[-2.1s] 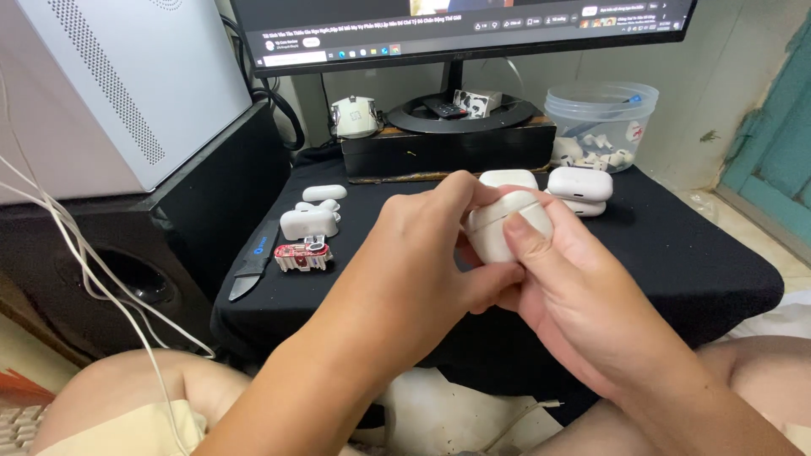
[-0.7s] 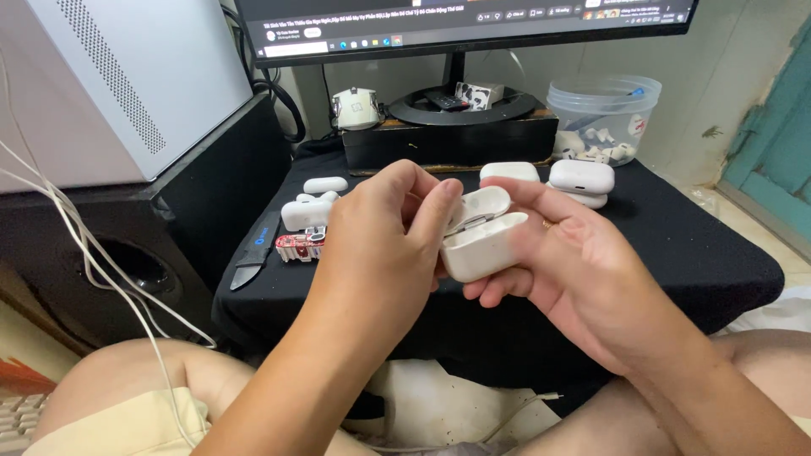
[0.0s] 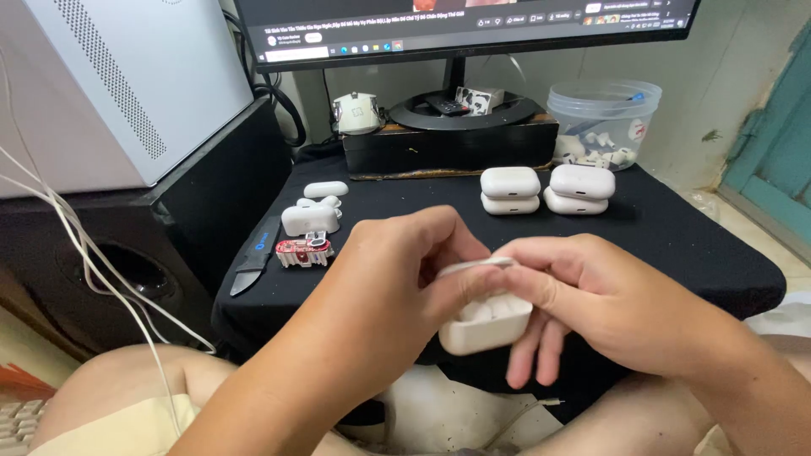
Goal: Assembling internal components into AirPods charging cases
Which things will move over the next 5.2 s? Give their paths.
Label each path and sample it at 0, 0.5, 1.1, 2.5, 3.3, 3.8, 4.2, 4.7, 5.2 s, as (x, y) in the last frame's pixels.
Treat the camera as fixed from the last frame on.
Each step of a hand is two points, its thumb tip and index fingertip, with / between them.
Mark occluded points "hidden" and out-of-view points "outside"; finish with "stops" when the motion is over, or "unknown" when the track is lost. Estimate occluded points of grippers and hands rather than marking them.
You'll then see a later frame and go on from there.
white AirPods case with lid: (485, 317) (507, 282) (526, 254) (514, 245) (461, 204) (454, 200) stops
white lidless case shell: (309, 220) (309, 220) (309, 220) (309, 220) (309, 220) (309, 220) (312, 213) (496, 229) (489, 221)
left hand: (496, 279)/(476, 287) (494, 237)/(480, 258) (480, 226)/(494, 224) (482, 248)/(486, 227) (447, 227)/(438, 193) (290, 212)/(309, 196) (300, 217)/(313, 197) (493, 274)/(502, 243) (478, 233)/(465, 216)
right hand: (502, 276)/(477, 305) (531, 224)/(475, 268) (543, 215)/(499, 236) (502, 259)/(489, 213) (527, 237)/(519, 205) (524, 240)/(502, 221) (520, 242)/(499, 229) (523, 224)/(478, 221) (516, 235)/(492, 197)

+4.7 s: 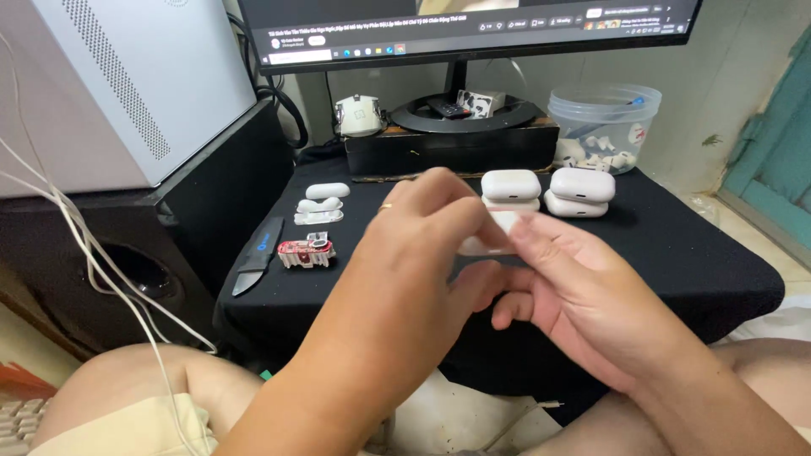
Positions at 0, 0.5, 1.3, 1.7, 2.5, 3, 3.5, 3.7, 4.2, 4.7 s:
white lidless case shell: (494, 233) (487, 226) (474, 260) (474, 247) (545, 189) (534, 198) (531, 204) (531, 203) (515, 226) (517, 224)
red and white internal circuit assembly: (305, 255) (305, 255) (305, 255) (305, 255) (305, 255) (328, 245) (422, 179) (438, 169) (427, 192) (520, 195)
left hand: (492, 278)/(501, 246) (476, 236)/(464, 219) (453, 262)/(454, 266) (453, 261)/(464, 227) (282, 267)/(296, 242) (315, 250)/(305, 245) (376, 185)/(406, 192) (390, 180)/(415, 185) (386, 170)/(410, 188) (503, 201)/(511, 156)
right hand: (521, 228)/(476, 224) (514, 238)/(490, 201) (493, 260)/(457, 214) (462, 317)/(457, 196) (609, 176)/(529, 173) (592, 182)/(521, 181) (589, 183)/(512, 185) (592, 185)/(518, 181) (545, 252)/(533, 174) (559, 199)/(492, 194)

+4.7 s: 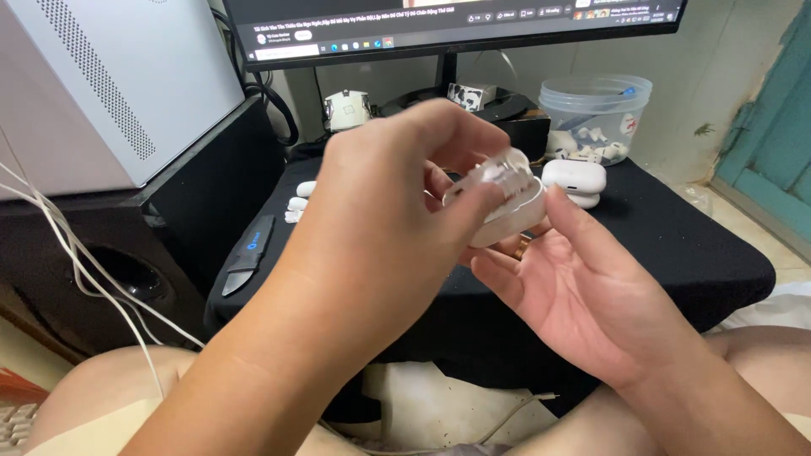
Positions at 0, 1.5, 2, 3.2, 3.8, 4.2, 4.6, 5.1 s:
white lidless case shell: (507, 218) (522, 253) (525, 266) (533, 250) (507, 241) (508, 244) (502, 259) (506, 260)
red and white internal circuit assembly: (501, 187) (515, 223) (515, 252) (531, 242) hidden hidden hidden hidden
small metal hinge: (310, 234) (310, 234) (310, 234) (310, 234) (352, 224) (378, 218) (483, 226) (481, 227)
left hand: (492, 195)/(499, 149) (488, 260)/(487, 256) (522, 277)/(505, 266) (508, 257)/(503, 265) (315, 249)/(320, 241) (379, 224)/(384, 218) (476, 232)/(471, 211) (480, 242)/(480, 231)
right hand: (550, 192)/(483, 188) (538, 209)/(488, 222) (537, 242)/(508, 244) (527, 245)/(506, 202) (509, 235)/(494, 215) (502, 254)/(497, 214) (487, 276)/(471, 223) (479, 273)/(469, 230)

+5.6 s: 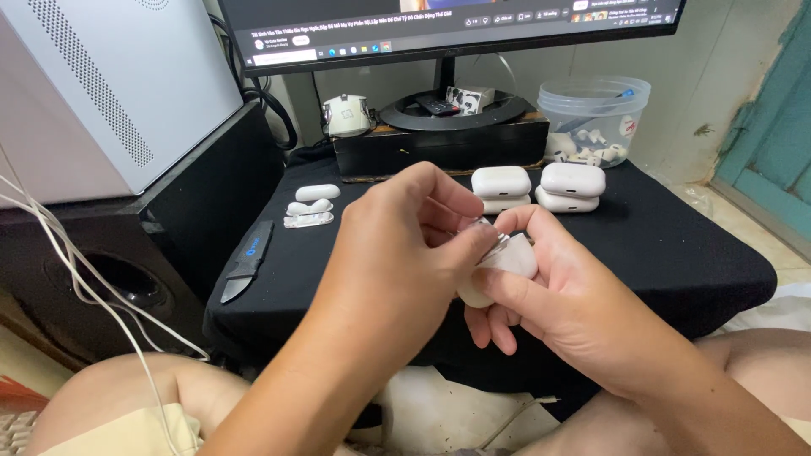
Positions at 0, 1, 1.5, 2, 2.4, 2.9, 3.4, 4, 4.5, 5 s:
white lidless case shell: (502, 266) (510, 264) (515, 262) (515, 228) (514, 227) (514, 208) (517, 214) (520, 220) (514, 214) (514, 206)
small metal hinge: (489, 236) (483, 233) (491, 238) (489, 213) (488, 212) (508, 217) (498, 213) (492, 219) (502, 211) (513, 215)
left hand: (490, 233)/(473, 230) (506, 239)/(495, 221) (497, 257)/(488, 233) (488, 234)/(483, 217) (485, 232)/(485, 208) (502, 241)/(506, 207) (503, 235)/(503, 213) (494, 235)/(472, 228) (506, 230)/(498, 207) (506, 236)/(505, 212)
right hand: (482, 280)/(477, 242) (489, 270)/(473, 260) (497, 275)/(495, 253) (511, 238)/(504, 208) (510, 239)/(500, 207) (521, 235)/(503, 159) (525, 219)/(491, 185) (518, 231)/(502, 198) (521, 225)/(494, 181) (533, 223)/(517, 183)

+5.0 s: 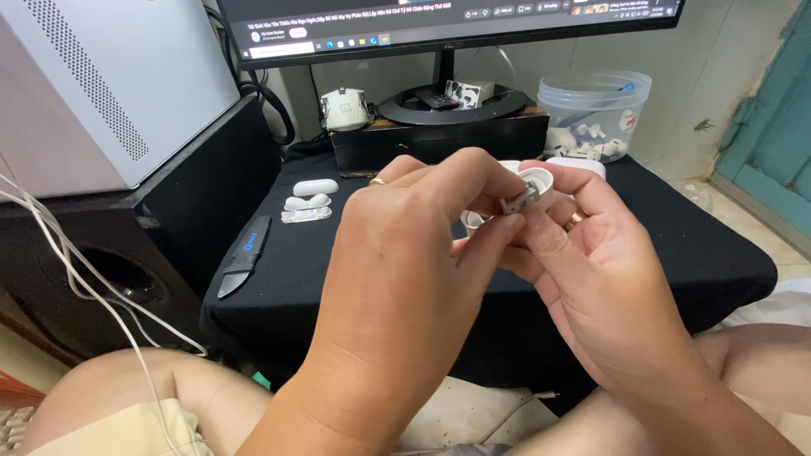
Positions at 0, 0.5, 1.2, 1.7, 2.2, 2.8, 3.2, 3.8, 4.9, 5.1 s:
white lidless case shell: (514, 198) (513, 198) (514, 211) (516, 209) (499, 233) (509, 238) (511, 224) (521, 203) (544, 189) (539, 189)
small metal hinge: (518, 199) (518, 195) (496, 190) (500, 191) (486, 208) (496, 207) (512, 206) (505, 204) (542, 196) (539, 190)
left hand: (507, 226)/(506, 201) (514, 225)/(512, 194) (488, 215)/(482, 195) (492, 210)/(489, 205) (481, 226)/(467, 230) (487, 232)/(477, 225) (506, 226)/(502, 215) (500, 228)/(498, 205) (522, 217)/(525, 210) (512, 225)/(515, 212)
right hand: (534, 214)/(518, 174) (533, 215)/(530, 174) (528, 217)/(529, 179) (526, 215)/(521, 180) (504, 235)/(498, 183) (514, 227)/(508, 215) (512, 229)/(512, 200) (545, 202)/(492, 185) (587, 181)/(530, 167) (581, 180)/(528, 172)

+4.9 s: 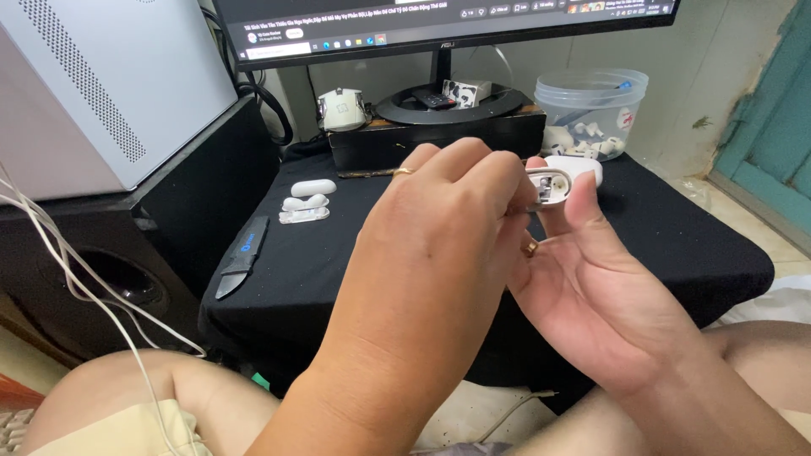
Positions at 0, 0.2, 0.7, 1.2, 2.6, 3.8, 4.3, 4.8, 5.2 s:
white lidless case shell: (541, 190) (536, 190) (549, 183) (552, 182) (520, 177) (508, 145) (503, 162) (492, 174) (492, 176)
small metal hinge: (537, 198) (535, 192) (548, 188) (547, 186) (503, 199) (479, 125) (480, 134) (460, 143) (460, 149)
left hand: (517, 218)/(520, 211) (508, 226)/(511, 214) (516, 220)/(532, 200) (517, 233)/(525, 199) (495, 222)/(504, 194) (492, 146)/(467, 146) (488, 155)/(461, 157) (465, 157)/(446, 170) (469, 166)/(451, 174)
right hand: (583, 182)/(527, 169) (577, 180)/(524, 173) (589, 179)/(524, 166) (592, 177)/(526, 163) (568, 162)/(495, 175) (546, 124)/(479, 141) (541, 130)/(465, 151) (528, 146)/(459, 164) (526, 147)/(462, 169)

